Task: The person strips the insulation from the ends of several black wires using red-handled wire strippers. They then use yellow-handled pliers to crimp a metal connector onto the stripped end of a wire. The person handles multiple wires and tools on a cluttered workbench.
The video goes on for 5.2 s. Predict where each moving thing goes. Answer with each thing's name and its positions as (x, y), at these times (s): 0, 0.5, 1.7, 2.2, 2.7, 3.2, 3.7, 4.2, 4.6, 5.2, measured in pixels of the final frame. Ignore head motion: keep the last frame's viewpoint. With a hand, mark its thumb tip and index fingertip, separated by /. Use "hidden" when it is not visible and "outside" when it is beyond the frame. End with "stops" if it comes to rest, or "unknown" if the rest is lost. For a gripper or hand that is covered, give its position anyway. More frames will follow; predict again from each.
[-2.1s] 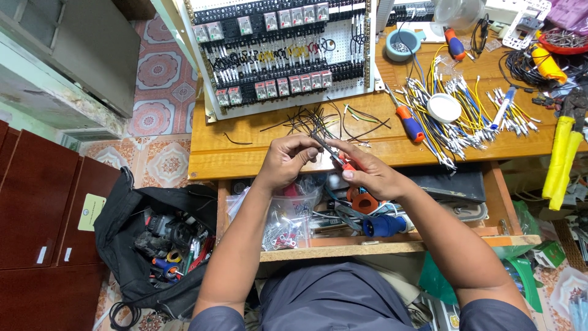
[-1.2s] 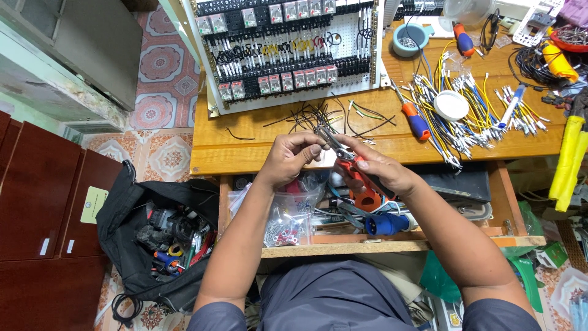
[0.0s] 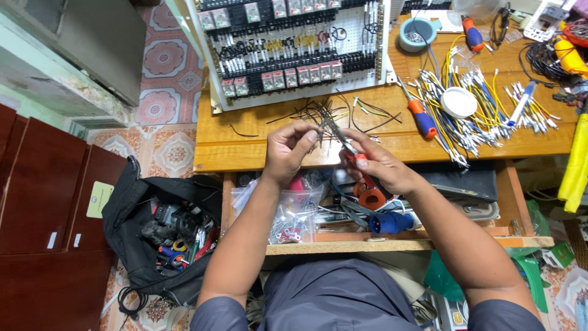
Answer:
red-handled wire strippers: (356, 156) (236, 153) (186, 171) (180, 157) (199, 152) (397, 106) (563, 57) (524, 59) (517, 64) (517, 64)
short black wire: (320, 134) (176, 141) (160, 150) (151, 137) (159, 131) (183, 126) (331, 147) (342, 153) (344, 150) (345, 157)
left hand: (316, 132)/(319, 126) (155, 126)/(156, 124) (165, 146)/(166, 143) (157, 134)/(160, 135) (167, 130)/(167, 122) (184, 126)/(181, 113) (335, 154)/(338, 153) (346, 151)/(349, 151) (349, 155)/(349, 149) (350, 159)/(348, 156)
right hand: (358, 163)/(338, 132) (242, 162)/(232, 133) (198, 164)/(183, 147) (179, 149)/(169, 135) (199, 140)/(193, 125) (393, 128)/(398, 90) (529, 66)/(560, 36) (498, 71)/(523, 50) (504, 37)/(518, 20) (386, 71)/(395, 72)

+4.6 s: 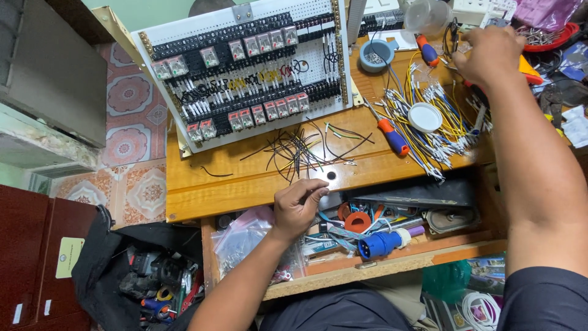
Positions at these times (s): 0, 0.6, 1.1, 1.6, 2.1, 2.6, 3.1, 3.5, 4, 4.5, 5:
short black wire: (321, 187) (323, 194) (260, 164) (296, 175) (303, 176) (307, 179) (307, 178) (307, 177) (307, 177) (306, 174) (306, 171)
small metal connector: hidden hidden hidden hidden (328, 135) (321, 161) (313, 172) (312, 172) (311, 172) (309, 170) (310, 168)
left hand: (327, 190)/(326, 185) (328, 196)/(326, 193) (258, 167)/(260, 163) (291, 174)/(295, 175) (299, 178)/(301, 177) (309, 181)/(311, 179) (308, 179)/(311, 174) (312, 180)/(313, 173) (307, 180)/(309, 174) (304, 178)/(307, 172) (304, 175)/(309, 171)
right hand: (456, 53)/(465, 36) (351, 98)/(360, 97) (350, 129)/(354, 124) (357, 169)/(360, 166) (336, 147)/(328, 131) (325, 155)/(321, 155) (317, 168)/(313, 167) (315, 169)/(313, 168) (314, 167)/(311, 166) stops

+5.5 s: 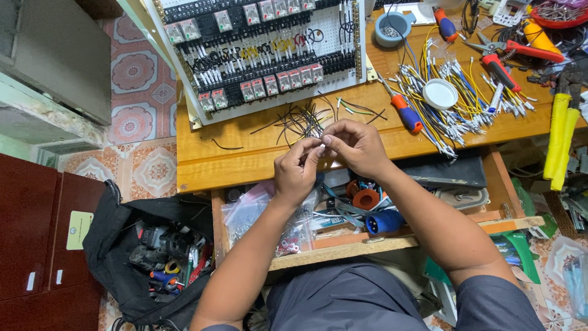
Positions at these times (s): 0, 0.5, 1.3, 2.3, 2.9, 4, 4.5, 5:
yellow-handled crimping pliers: (564, 119) (564, 119) (576, 103) outside (437, 153) (395, 156) (393, 158) (391, 161)
short black wire: (319, 143) (317, 143) (315, 145) (306, 138) (310, 144) (327, 158) stops
small metal connector: (322, 139) (321, 139) hidden hidden (313, 138) (334, 156) (333, 157) (330, 159)
left hand: (319, 146)/(321, 141) (317, 147)/(318, 144) (317, 146)/(317, 142) (308, 141)/(307, 123) (313, 151)/(315, 129) (328, 164)/(333, 155) stops
right hand: (324, 136)/(323, 133) (326, 136)/(321, 137) (532, 118)/(546, 111) outside/(583, 160) (444, 177)/(435, 128) (426, 178)/(398, 136) (418, 181)/(396, 139) (416, 169)/(395, 135)

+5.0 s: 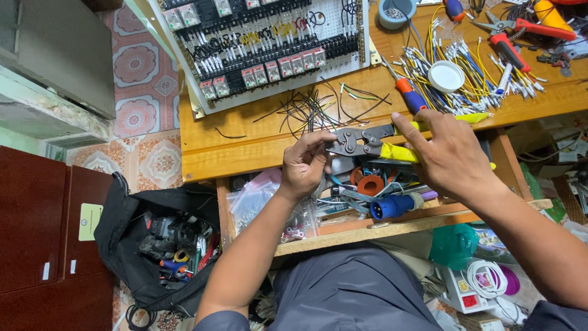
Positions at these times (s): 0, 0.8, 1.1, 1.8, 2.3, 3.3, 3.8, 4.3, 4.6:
yellow-handled crimping pliers: (393, 143) (393, 142) (395, 139) (389, 132) (397, 130) (410, 169) (450, 194) (462, 189) (460, 188)
short black wire: (325, 144) (325, 146) (323, 146) (316, 138) (327, 144) (337, 156) (333, 143) (329, 139) (323, 134)
small metal connector: (332, 143) (331, 143) (332, 142) (323, 134) (332, 139) (336, 140) (338, 140) (335, 137) (329, 132)
left hand: (326, 148)/(333, 139) (328, 150)/(331, 139) (328, 148)/(335, 139) (318, 140)/(323, 127) (331, 149)/(334, 131) (344, 162)/(353, 148) (336, 148)/(336, 145) (332, 144)/(332, 142) (324, 138)/(326, 136)
right hand: (419, 152)/(397, 117) (404, 136)/(406, 120) (413, 144)/(406, 121) (427, 146)/(414, 119) (426, 135)/(427, 122) (455, 200)/(421, 156) (493, 207)/(458, 179) (480, 215)/(480, 176) (479, 198)/(477, 180)

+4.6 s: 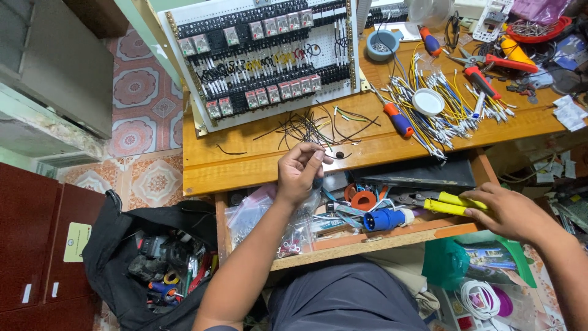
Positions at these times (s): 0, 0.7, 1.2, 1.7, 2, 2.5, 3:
yellow-handled crimping pliers: (447, 204) (466, 203) stops
short black wire: (321, 151) (320, 150) (329, 148) (337, 157) (339, 164) (331, 148) (322, 146)
small metal connector: (326, 149) (332, 152) (341, 146) hidden hidden hidden hidden
left hand: (322, 155)/(323, 152) (310, 146)/(316, 145) (318, 152)/(320, 150) (334, 166)/(333, 157) (335, 166)/(340, 164) (321, 152)/(324, 150) (312, 151)/(316, 147)
right hand: (465, 213)/(462, 196) (337, 151)/(334, 147) (342, 146)/(340, 141) (350, 152)/(347, 150) (344, 161)/(345, 160) (360, 129)/(358, 120) (346, 118)/(349, 117)

